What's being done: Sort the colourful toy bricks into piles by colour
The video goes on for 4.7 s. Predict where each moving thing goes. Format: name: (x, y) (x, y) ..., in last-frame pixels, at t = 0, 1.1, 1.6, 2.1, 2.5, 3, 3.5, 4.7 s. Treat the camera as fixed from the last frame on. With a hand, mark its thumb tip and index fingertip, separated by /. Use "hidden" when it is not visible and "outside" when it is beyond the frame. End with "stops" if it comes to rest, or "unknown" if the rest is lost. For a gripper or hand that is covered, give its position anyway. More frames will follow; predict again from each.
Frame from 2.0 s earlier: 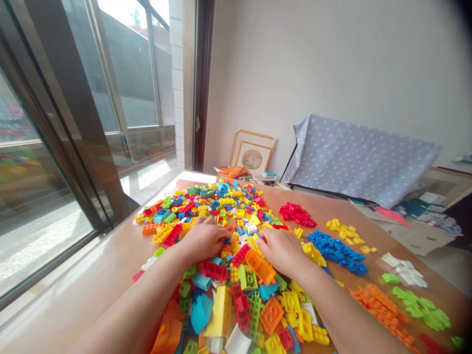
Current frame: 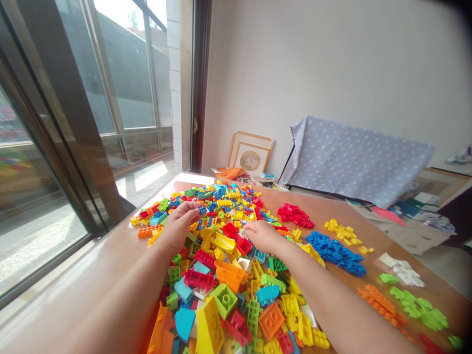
left hand: (201, 209)/(201, 208) (202, 210)/(202, 209) (203, 211)/(202, 210) (204, 211)/(203, 211) (204, 212)/(203, 212) (203, 213)/(204, 211) (206, 214)/(206, 212) (251, 249)/(259, 237)
right hand: (248, 231)/(247, 237) (246, 223)/(241, 223) (233, 235)/(235, 221) (235, 235)/(236, 228) (235, 234)/(234, 231) (240, 219)/(239, 219) (244, 233)/(244, 232) unknown

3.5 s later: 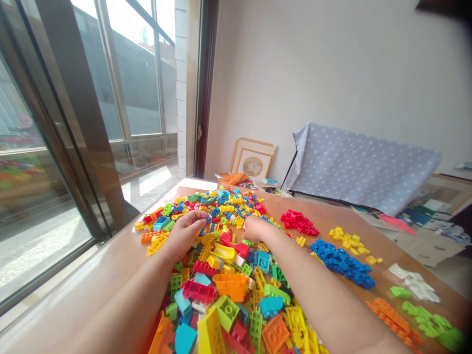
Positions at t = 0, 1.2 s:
left hand: (209, 220)/(209, 218) (255, 257)/(263, 245)

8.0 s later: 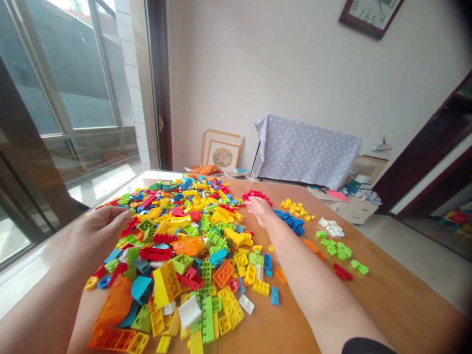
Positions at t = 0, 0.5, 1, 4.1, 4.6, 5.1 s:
light blue rectangular brick: (268, 264) (268, 264) (268, 264) (249, 246) (261, 238) (244, 249)
right hand: (249, 197)/(244, 197) (297, 233)/(288, 226) (263, 240)/(268, 227) (252, 249)/(253, 248) (263, 244)/(261, 239) (256, 241)/(251, 239)

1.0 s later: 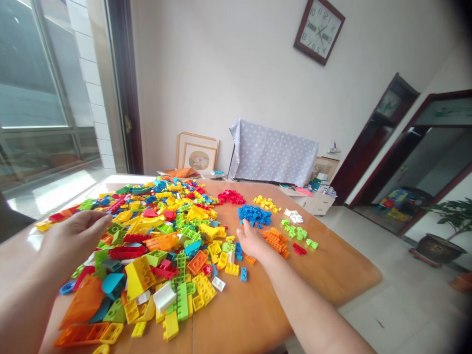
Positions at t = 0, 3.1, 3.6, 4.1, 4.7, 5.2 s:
light blue rectangular brick: (239, 252) (223, 238) (231, 228) (216, 239) stops
right hand: (235, 231)/(240, 221) (225, 241)/(227, 240) (233, 234)/(232, 230) (227, 232)/(224, 232) (217, 268)/(218, 268) (216, 261)/(213, 261)

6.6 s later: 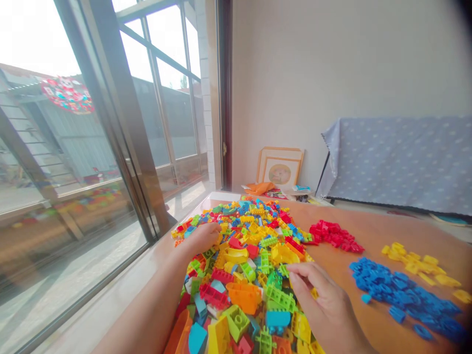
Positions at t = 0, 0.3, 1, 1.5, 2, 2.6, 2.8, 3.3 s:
small blue brick: hidden hidden hidden hidden hidden hidden (215, 229) (270, 263)
left hand: (219, 234)/(222, 233) (221, 229)/(226, 227) (212, 239)/(212, 235) (221, 242)/(220, 238) (219, 243)/(220, 239) (221, 241)/(222, 237) (215, 235)/(216, 232) (275, 277)/(274, 266)
right hand: (295, 278)/(289, 274) (295, 279)/(290, 274) (291, 279)/(287, 275) (290, 279)/(285, 277) (289, 278)/(284, 277) (288, 277)/(283, 277) (290, 274)/(285, 274) (292, 266)/(274, 263)

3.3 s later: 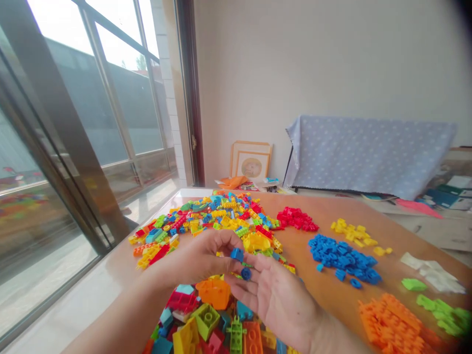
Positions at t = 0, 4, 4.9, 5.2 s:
small dark blue brick: hidden hidden (193, 225) (236, 271)
left hand: (241, 269)/(241, 258) (182, 240)/(188, 238) (195, 232)/(199, 232) (237, 282)/(239, 271)
right hand: (257, 255)/(241, 255) (284, 259)/(280, 237) (269, 264)/(263, 247) (248, 289)/(239, 269)

